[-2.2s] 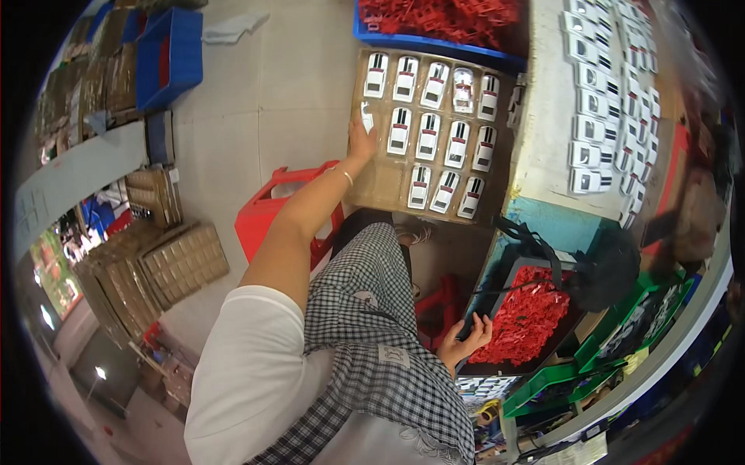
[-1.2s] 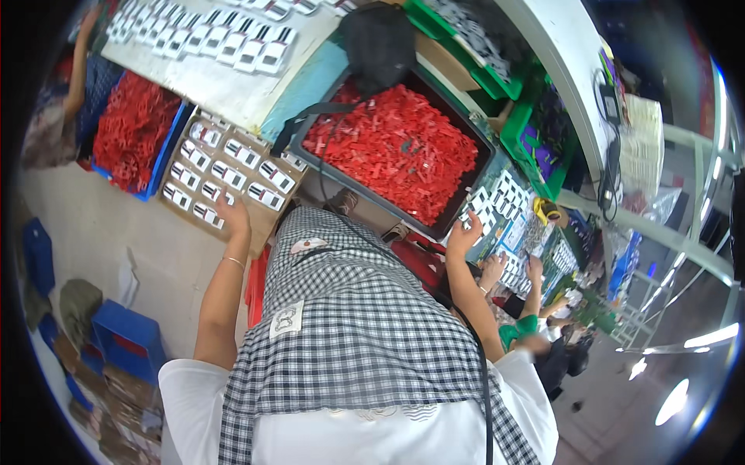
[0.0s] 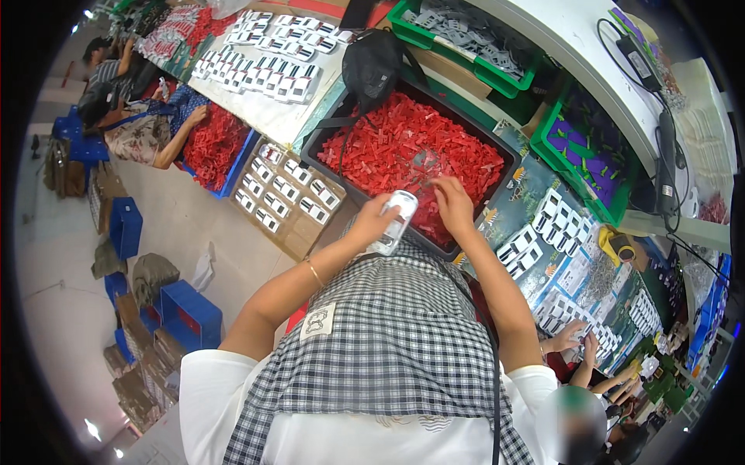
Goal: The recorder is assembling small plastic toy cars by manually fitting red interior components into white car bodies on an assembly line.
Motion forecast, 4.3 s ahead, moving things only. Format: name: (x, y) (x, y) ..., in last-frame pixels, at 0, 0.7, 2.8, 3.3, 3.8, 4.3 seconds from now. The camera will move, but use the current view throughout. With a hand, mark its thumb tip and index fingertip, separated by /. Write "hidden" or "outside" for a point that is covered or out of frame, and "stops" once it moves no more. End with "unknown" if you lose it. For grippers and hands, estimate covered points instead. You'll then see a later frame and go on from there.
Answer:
white toy car body: (393, 222) (391, 197) (392, 215) (370, 209) (353, 213) (307, 246)
left hand: (398, 209)/(399, 201) (391, 176)/(402, 178) (394, 212)/(398, 204) (372, 205)/(375, 200) (357, 208)/(361, 202) (305, 239)/(304, 241)
right hand: (439, 190)/(436, 181) (413, 247)/(419, 239) (398, 209)/(407, 192) (378, 204)/(385, 185) (356, 205)/(361, 189) (367, 219)/(367, 205)

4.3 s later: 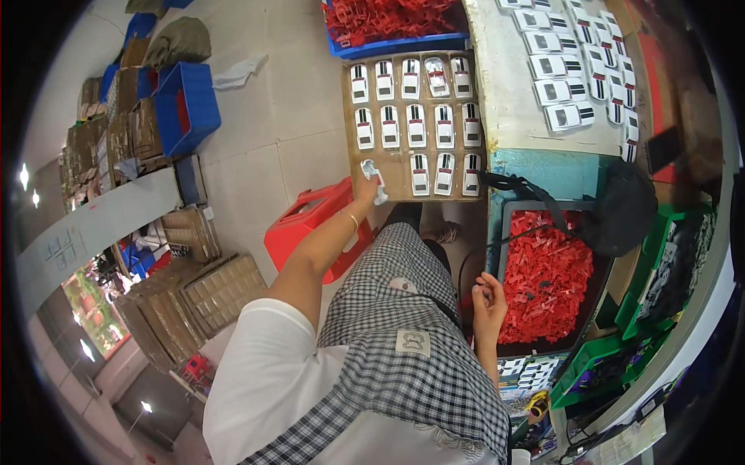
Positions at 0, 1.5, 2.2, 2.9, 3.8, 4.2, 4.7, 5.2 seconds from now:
white toy car body: (374, 181) hidden (410, 199) stops
white toy car body: hidden (513, 338) (516, 367) (509, 296) (520, 310) (524, 331) (518, 344) (518, 347)
red plastic interior piece: hidden hidden hidden (490, 329) (493, 353) (520, 356) hidden hidden
left hand: (378, 175)/(375, 172) (471, 192)/(481, 177) (518, 370)/(538, 369) (530, 287)/(531, 291) (540, 293)/(540, 301) (542, 323)/(549, 318) (535, 337)/(539, 333) (534, 342)/(536, 337)
right hand: (474, 290)/(484, 275) (492, 339)/(514, 345) (517, 375)/(524, 364) (494, 334)/(496, 329) (487, 356)/(492, 354) (513, 361)/(522, 365) (516, 347)/(524, 349) (515, 351)/(523, 354)

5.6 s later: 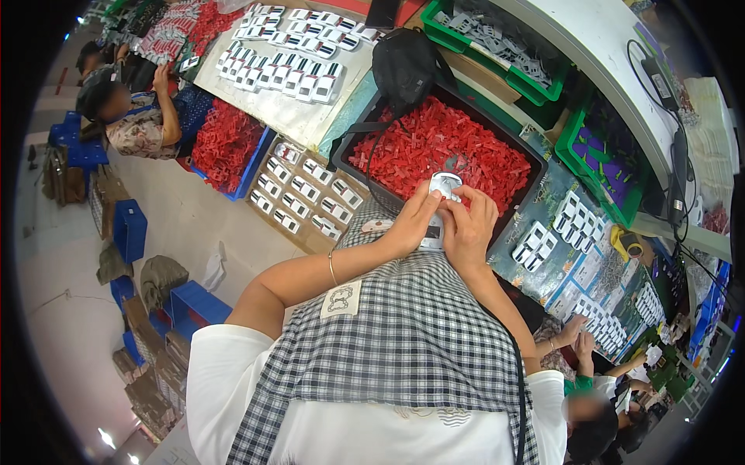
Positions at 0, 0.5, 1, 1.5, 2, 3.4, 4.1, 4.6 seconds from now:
white toy car body: (438, 209) (431, 215) (437, 217) (442, 218) (442, 216) (450, 225) (434, 226) (369, 135)
left hand: (435, 192)/(446, 187) (429, 198)/(440, 193) (436, 201)/(446, 198) (439, 200)/(445, 205) (437, 198)/(446, 198) (449, 217)/(454, 207) (432, 224)/(434, 211) (376, 136)/(373, 124)
right hand: (445, 211)/(448, 204) (435, 216)/(436, 209) (442, 218)/(443, 213) (445, 220)/(449, 213) (443, 221)/(449, 214) (453, 218)/(463, 197) (436, 221)/(441, 205) (446, 191)/(460, 167)

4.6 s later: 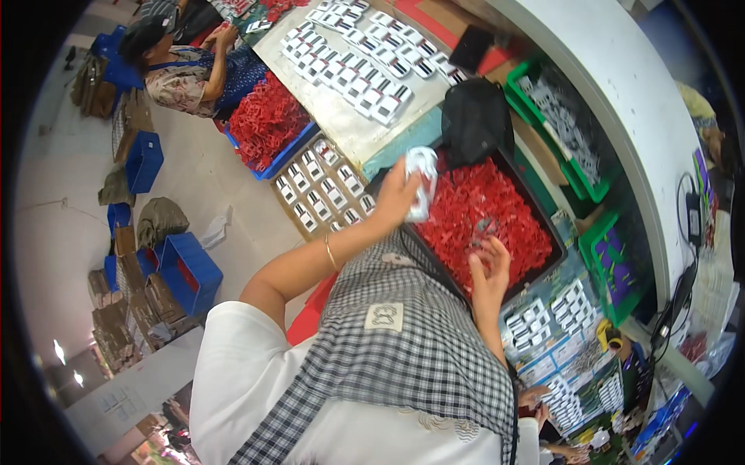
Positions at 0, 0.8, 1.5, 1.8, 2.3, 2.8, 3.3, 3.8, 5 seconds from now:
white toy car body: (419, 184) (405, 118) (377, 90) (380, 94) (415, 138) (415, 138) (420, 147) (407, 137) (369, 97)
white toy car body: hidden (378, 92) (378, 92) (378, 92) (378, 92) (378, 92) (378, 96) (377, 120) (357, 75)
white toy car body: hidden (375, 104) (353, 72) (355, 75) (370, 67) (365, 84) (358, 88) (383, 96) (343, 70)
left hand: (423, 182)/(423, 167) (417, 136)/(417, 111) (382, 96)/(383, 74) (377, 93)/(384, 76) (411, 113)/(415, 95) (374, 69)/(366, 72) (406, 129)/(403, 108) (381, 132)/(381, 109) (358, 95)/(362, 78)
right hand: (472, 259)/(492, 240) (473, 249)/(474, 242) (474, 256)/(476, 251) (467, 249)/(468, 243) (459, 240)/(459, 234) (435, 212)/(436, 204) (408, 152)/(434, 146) (399, 153)/(425, 141) (361, 112)/(388, 96)

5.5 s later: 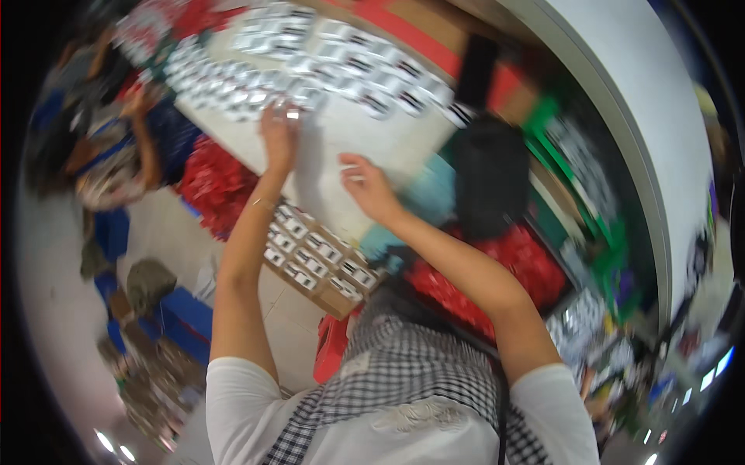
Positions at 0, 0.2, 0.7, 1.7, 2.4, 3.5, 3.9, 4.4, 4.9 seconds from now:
white toy car body: hidden hidden (532, 321) (450, 322) (506, 355) (507, 371) (493, 366) (489, 363) (480, 358)
left hand: (302, 120)/(299, 100) (331, 170)/(330, 150) (452, 273)/(467, 261) (445, 323)/(448, 313) (503, 348)/(509, 339) (514, 362)/(513, 352) (495, 362)/(496, 351) (491, 359)/(490, 350) (482, 357)/(480, 348)
right hand: (350, 179)/(349, 154) (441, 261)/(440, 249) (517, 327)/(539, 327) (488, 271)/(490, 266) (506, 355)/(512, 355) (511, 366)/(532, 353) (497, 363)/(507, 344) (496, 362)/(504, 343) (486, 354)/(492, 338)

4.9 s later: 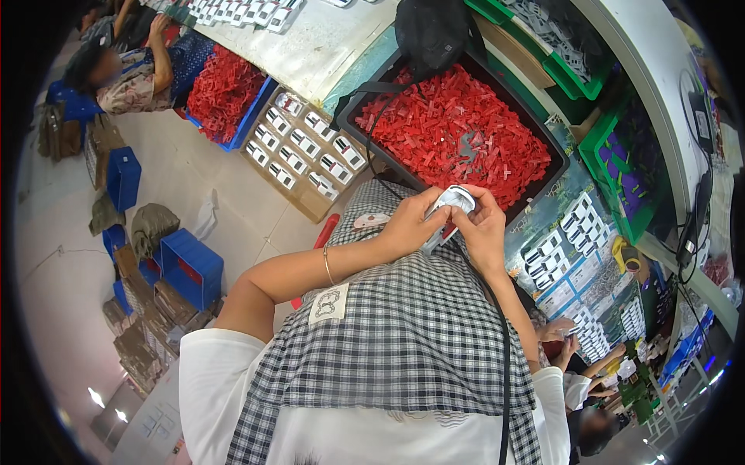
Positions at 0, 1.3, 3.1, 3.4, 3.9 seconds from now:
white toy car body: (447, 216) (301, 204) hidden (319, 202) (319, 202)
white toy car body: hidden hidden (532, 248) (512, 244) (415, 181)
left hand: (449, 212)/(447, 204) (306, 202)/(304, 201) (311, 152)/(292, 143) (493, 236)/(522, 233) (425, 175)/(427, 170)
right hand: (454, 208)/(459, 188) (462, 193)/(468, 178) (516, 249)/(540, 255) (506, 259)/(513, 238) (483, 161)/(483, 153)

